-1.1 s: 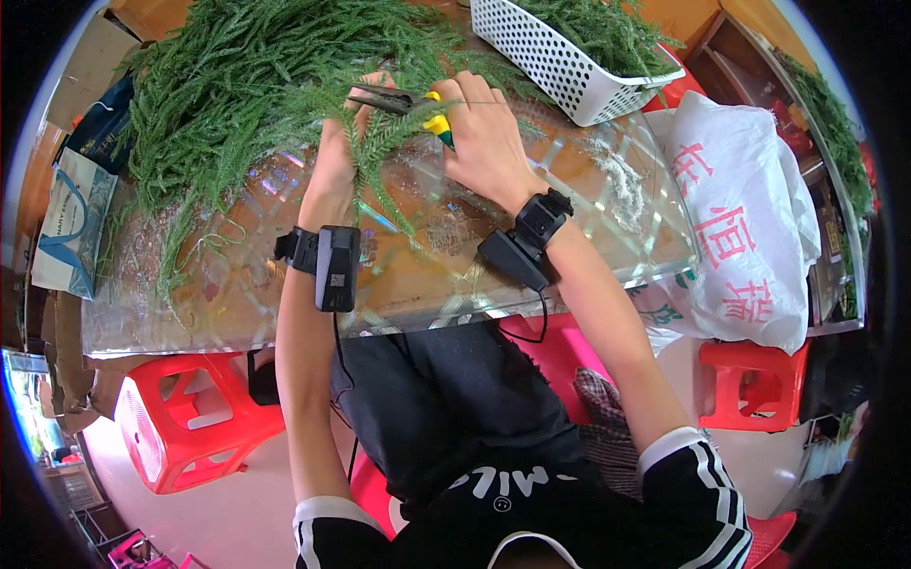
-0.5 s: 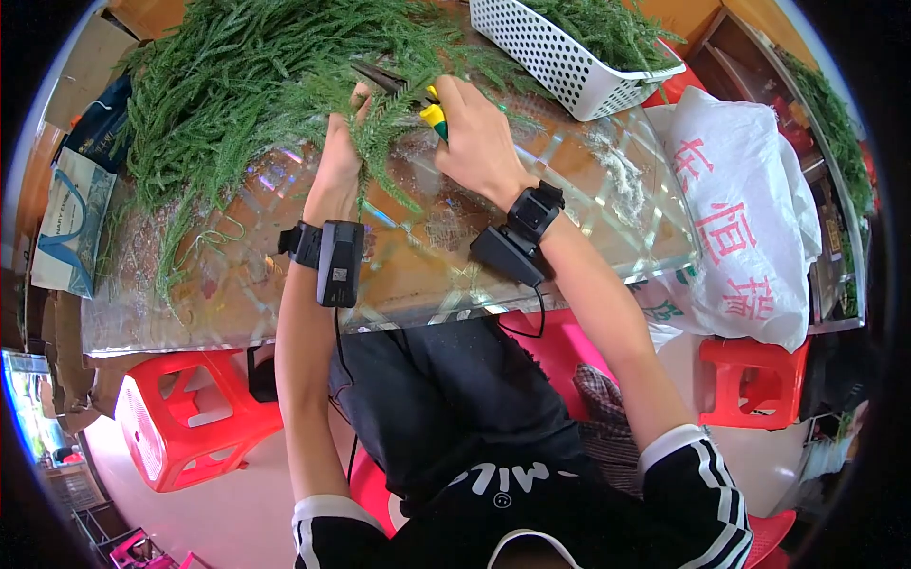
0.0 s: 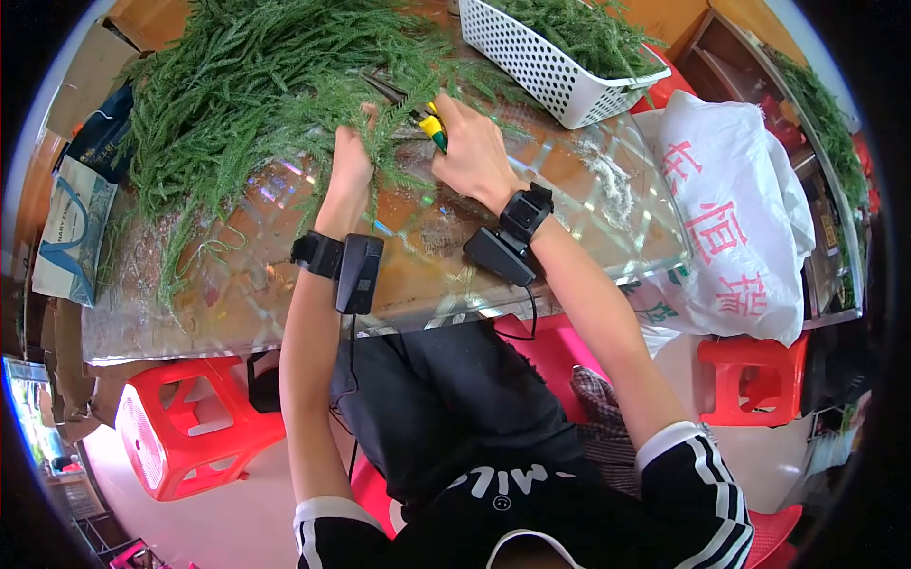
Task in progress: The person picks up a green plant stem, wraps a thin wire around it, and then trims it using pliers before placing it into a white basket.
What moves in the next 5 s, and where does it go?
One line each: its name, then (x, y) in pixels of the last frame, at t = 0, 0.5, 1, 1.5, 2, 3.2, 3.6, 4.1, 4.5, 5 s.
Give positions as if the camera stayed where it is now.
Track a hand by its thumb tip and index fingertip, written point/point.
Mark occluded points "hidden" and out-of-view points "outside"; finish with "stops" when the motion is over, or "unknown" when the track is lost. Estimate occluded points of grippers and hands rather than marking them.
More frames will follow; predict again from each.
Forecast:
pliers with yellow and green handles: (419, 112) (427, 105) (450, 92) (451, 95) (450, 110) (454, 113) (455, 110) (443, 111) (437, 119) (433, 115)
green plant stem: (367, 131) (370, 128) (381, 119) stops
left hand: (360, 126)/(370, 114) (360, 110)/(372, 104) (346, 102)/(343, 101) (392, 110)/(391, 104) (423, 45)/(428, 26) outside outside (483, 107)/(490, 90) (467, 115)/(471, 100) (317, 84)/(318, 78)
right hand: (444, 146)/(441, 114) (451, 135)/(451, 99) (469, 128)/(474, 87) (468, 132)/(472, 79) (464, 139)/(470, 89) (470, 136)/(469, 98) (467, 137)/(472, 97) (459, 141)/(463, 99) (457, 145)/(456, 106) (458, 148)/(449, 103)

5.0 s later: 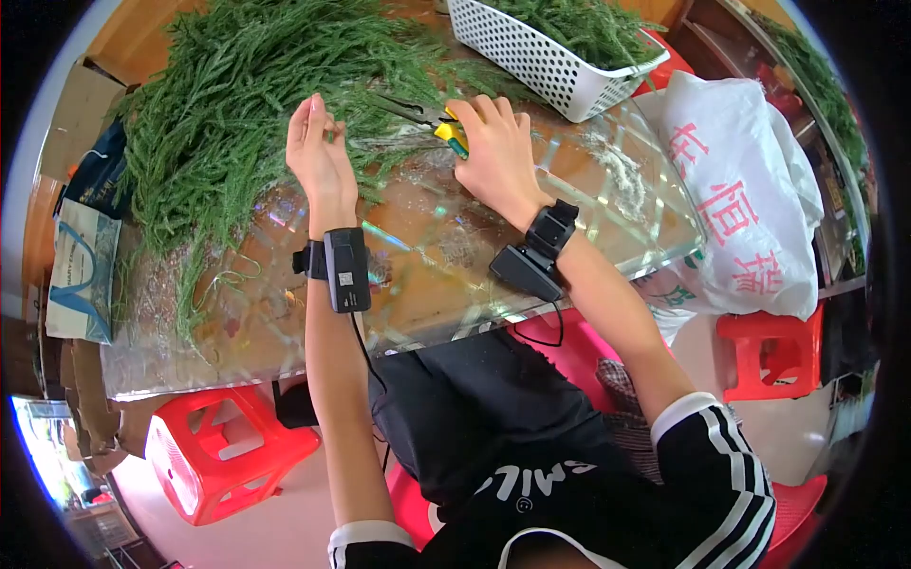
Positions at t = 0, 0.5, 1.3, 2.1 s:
left hand: (315, 105)/(314, 98) (328, 104)/(334, 94) (325, 103)/(340, 99) (344, 110)/(355, 103)

